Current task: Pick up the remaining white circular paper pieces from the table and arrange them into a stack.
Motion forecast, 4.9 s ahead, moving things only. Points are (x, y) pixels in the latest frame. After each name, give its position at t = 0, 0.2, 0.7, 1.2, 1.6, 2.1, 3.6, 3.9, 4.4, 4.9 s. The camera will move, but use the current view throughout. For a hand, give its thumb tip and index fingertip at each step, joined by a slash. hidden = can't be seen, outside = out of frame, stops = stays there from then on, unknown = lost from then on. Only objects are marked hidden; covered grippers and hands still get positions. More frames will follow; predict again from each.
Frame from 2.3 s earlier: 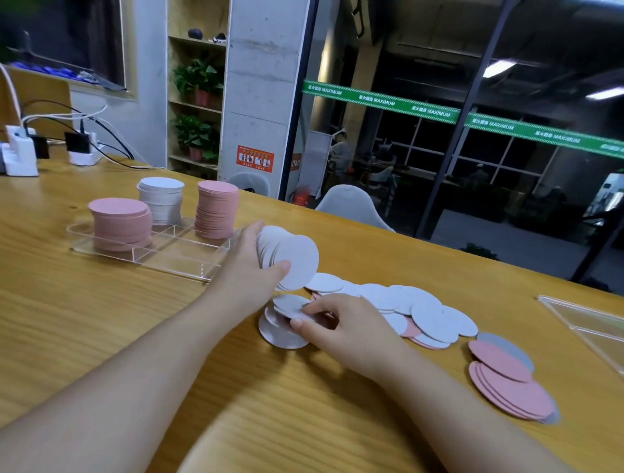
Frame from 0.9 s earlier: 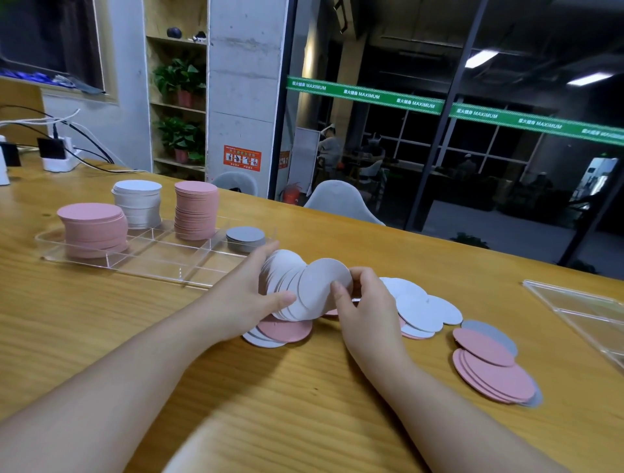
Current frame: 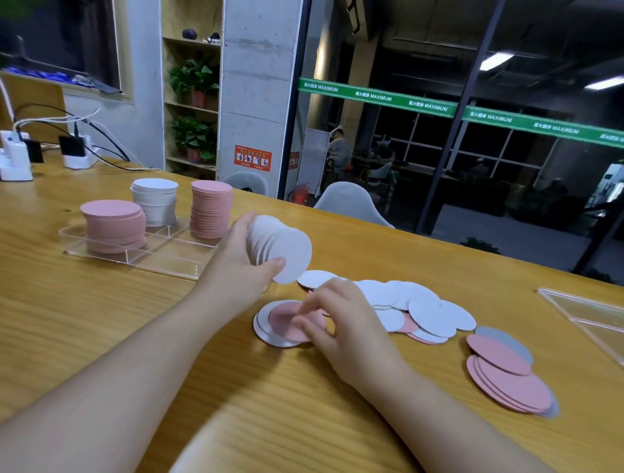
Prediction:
stack of white paper discs: (281, 250) (273, 251) (273, 253) (277, 254) (278, 257) (286, 262) (276, 246) (286, 258) (308, 294) (309, 300)
pink paper disc: (294, 321) (288, 327) (296, 321) (304, 316) hidden hidden hidden (312, 351) stops
white paper disc: hidden hidden hidden (294, 322) (292, 315) (333, 295) hidden hidden hidden hidden
white paper disc: (276, 329) (276, 329) (276, 329) (276, 329) (276, 329) (276, 329) (286, 311) (335, 292) (339, 306) hidden
left hand: (283, 258)/(254, 205) (276, 255)/(243, 205) (276, 258)/(243, 209) (279, 261)/(249, 209) (281, 264)/(252, 210) (289, 273)/(268, 215) (278, 253)/(246, 205) (295, 265)/(261, 215) (308, 305)/(311, 249) (317, 307)/(308, 247)
right hand: (294, 314)/(298, 309) (262, 343)/(270, 325) (291, 316)/(295, 326) (310, 309)/(311, 314) (300, 317)/(304, 321) (349, 270)/(345, 276) (292, 316)/(305, 334) (356, 271)/(347, 280) (349, 295)/(349, 294) (310, 315)/(325, 265)

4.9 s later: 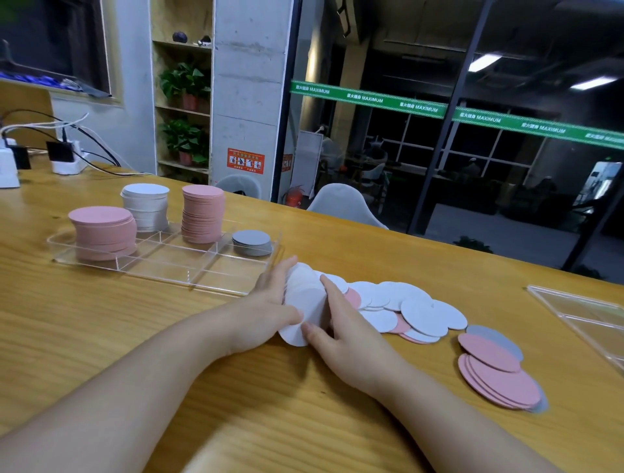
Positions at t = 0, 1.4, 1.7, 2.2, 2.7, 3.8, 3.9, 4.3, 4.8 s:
stack of white paper discs: (303, 302) (276, 257) (277, 259) (286, 261) (291, 265) (296, 273) (301, 282) (350, 323) (351, 327)
white paper disc: hidden (311, 281) (327, 273) (311, 273) hidden hidden hidden hidden hidden
white paper disc: hidden hidden (323, 305) (323, 305) (324, 302) (332, 275) (333, 285) hidden hidden
left hand: (311, 309)/(302, 250) (276, 262)/(254, 210) (278, 264)/(256, 212) (297, 263)/(271, 221) (286, 254)/(259, 222) (309, 268)/(284, 233) (315, 278)/(295, 237) (350, 319)/(349, 266) (356, 324)/(347, 266)
right hand: (304, 318)/(319, 267) (297, 284)/(324, 297) (336, 261)/(332, 266) (326, 263)/(335, 275) (313, 311)/(325, 299) (349, 269)/(346, 261) (349, 278)/(350, 275) (360, 332)/(364, 293) (351, 334)/(355, 286)

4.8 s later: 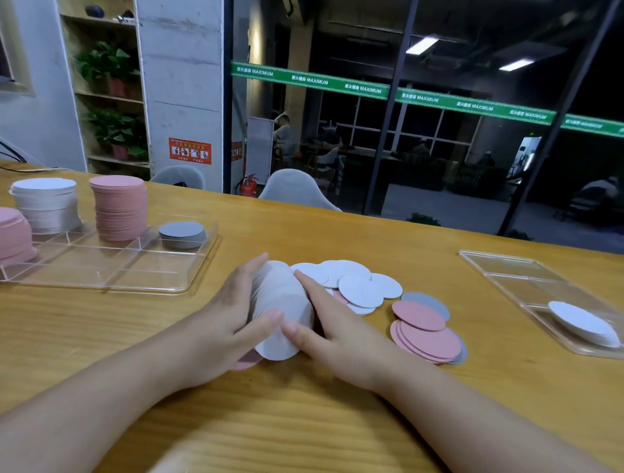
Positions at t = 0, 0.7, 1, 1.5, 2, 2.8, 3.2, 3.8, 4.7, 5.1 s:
stack of white paper discs: (280, 310) (252, 289) (252, 290) (246, 287) (241, 277) (240, 276) (240, 277) (232, 277) (243, 279) (243, 278)
white paper disc: (361, 291) (365, 285) (322, 290) (266, 302) hidden hidden hidden hidden hidden hidden
white paper disc: hidden hidden hidden hidden (312, 277) (300, 270) (306, 269) (278, 272) hidden hidden
left hand: (283, 307)/(270, 249) (257, 287)/(237, 226) (260, 283)/(234, 228) (266, 300)/(241, 230) (244, 268)/(203, 217) (243, 265)/(194, 217) (244, 268)/(198, 219) (252, 268)/(208, 223) (245, 269)/(218, 231) (244, 268)/(219, 231)
right hand: (278, 318)/(286, 268) (355, 295)/(377, 259) (337, 281)/(330, 282) (293, 297)/(291, 297) (301, 285)/(312, 265) (312, 276)/(317, 279) (322, 268)/(317, 258) (289, 274)/(298, 273) (309, 275)/(318, 275) (297, 274)/(313, 264)

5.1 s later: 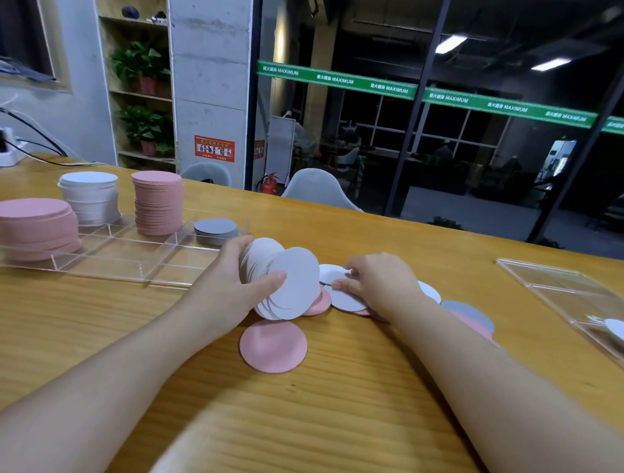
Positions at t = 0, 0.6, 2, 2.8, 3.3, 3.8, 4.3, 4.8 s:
white paper disc: (334, 274) (332, 269) (380, 274) (339, 266) (304, 293) hidden hidden hidden
white paper disc: (347, 297) (347, 297) (347, 297) (347, 297) (347, 297) (347, 295) (342, 285) (359, 255)
left hand: (283, 268)/(257, 230) (283, 270)/(256, 231) (283, 271)/(255, 230) (286, 272)/(258, 231) (291, 282)/(261, 225) stops
right hand: (330, 276)/(346, 267) (324, 268)/(358, 276) (366, 291)/(383, 275) (348, 261)/(356, 275) (333, 271)/(333, 276) (342, 303)/(360, 299) (329, 294)/(353, 299) (373, 256)/(366, 259)

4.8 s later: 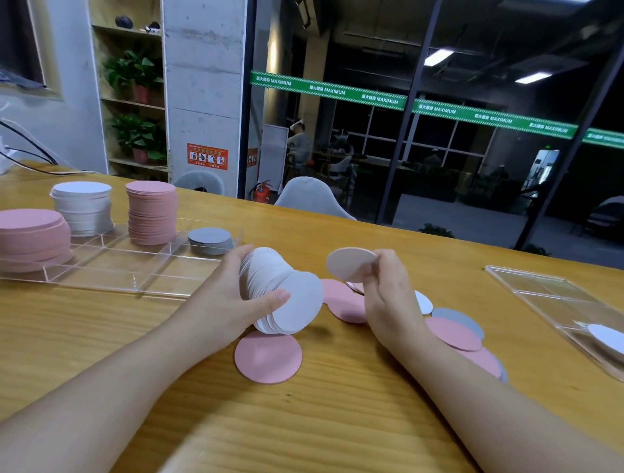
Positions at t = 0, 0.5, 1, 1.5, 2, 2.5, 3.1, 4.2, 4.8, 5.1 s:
stack of white paper discs: (280, 292) (278, 292) (287, 293) (285, 292) (282, 292) (287, 294) (286, 293) (287, 293) stops
white paper disc: (352, 264) (305, 307) hidden hidden hidden hidden hidden hidden hidden hidden
white paper disc: hidden (378, 281) (378, 281) (375, 272) (340, 288) hidden hidden hidden hidden hidden
white paper disc: hidden (387, 318) (387, 318) (387, 318) (387, 318) (387, 318) (402, 302) (366, 284) hidden hidden
pink paper disc: hidden hidden (367, 288) (367, 288) (367, 288) (344, 305) (351, 308) stops
left hand: (287, 289)/(255, 235) (294, 312)/(262, 237) stops
right hand: (366, 265)/(359, 268) (305, 302)/(324, 296) (388, 279)/(392, 263) (392, 277)/(384, 286) (356, 271)/(360, 284) (339, 299)/(349, 296) (401, 299)/(413, 291) (361, 279)/(360, 277) (355, 271)/(358, 272) (347, 283)/(355, 292)

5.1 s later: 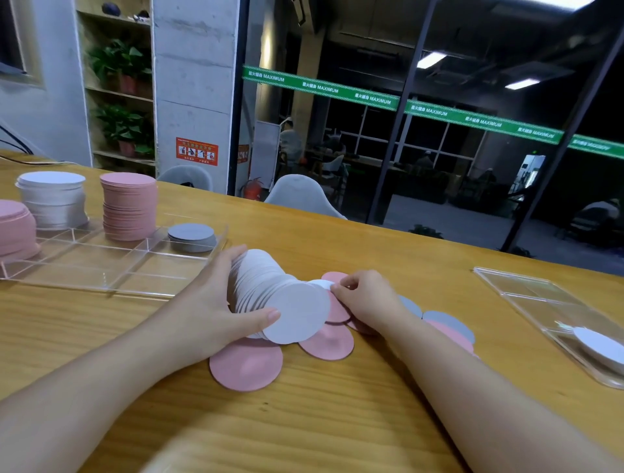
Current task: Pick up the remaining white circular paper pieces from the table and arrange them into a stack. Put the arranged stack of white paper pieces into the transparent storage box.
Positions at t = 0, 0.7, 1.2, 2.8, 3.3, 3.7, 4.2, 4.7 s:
stack of white paper discs: (274, 296) (275, 297) (273, 298) (335, 364) (332, 361) (339, 381) (326, 367) (204, 238)
white paper disc: (324, 287) (340, 278) (313, 315) hidden hidden hidden hidden hidden
left hand: (279, 313)/(250, 234) (281, 316)/(251, 235) (279, 312)/(250, 237) (325, 394)/(323, 275) unknown
right hand: (334, 283)/(342, 292) (343, 266)/(354, 273) (342, 300)/(344, 296) (347, 325)/(327, 311) (358, 326)/(335, 309) unknown

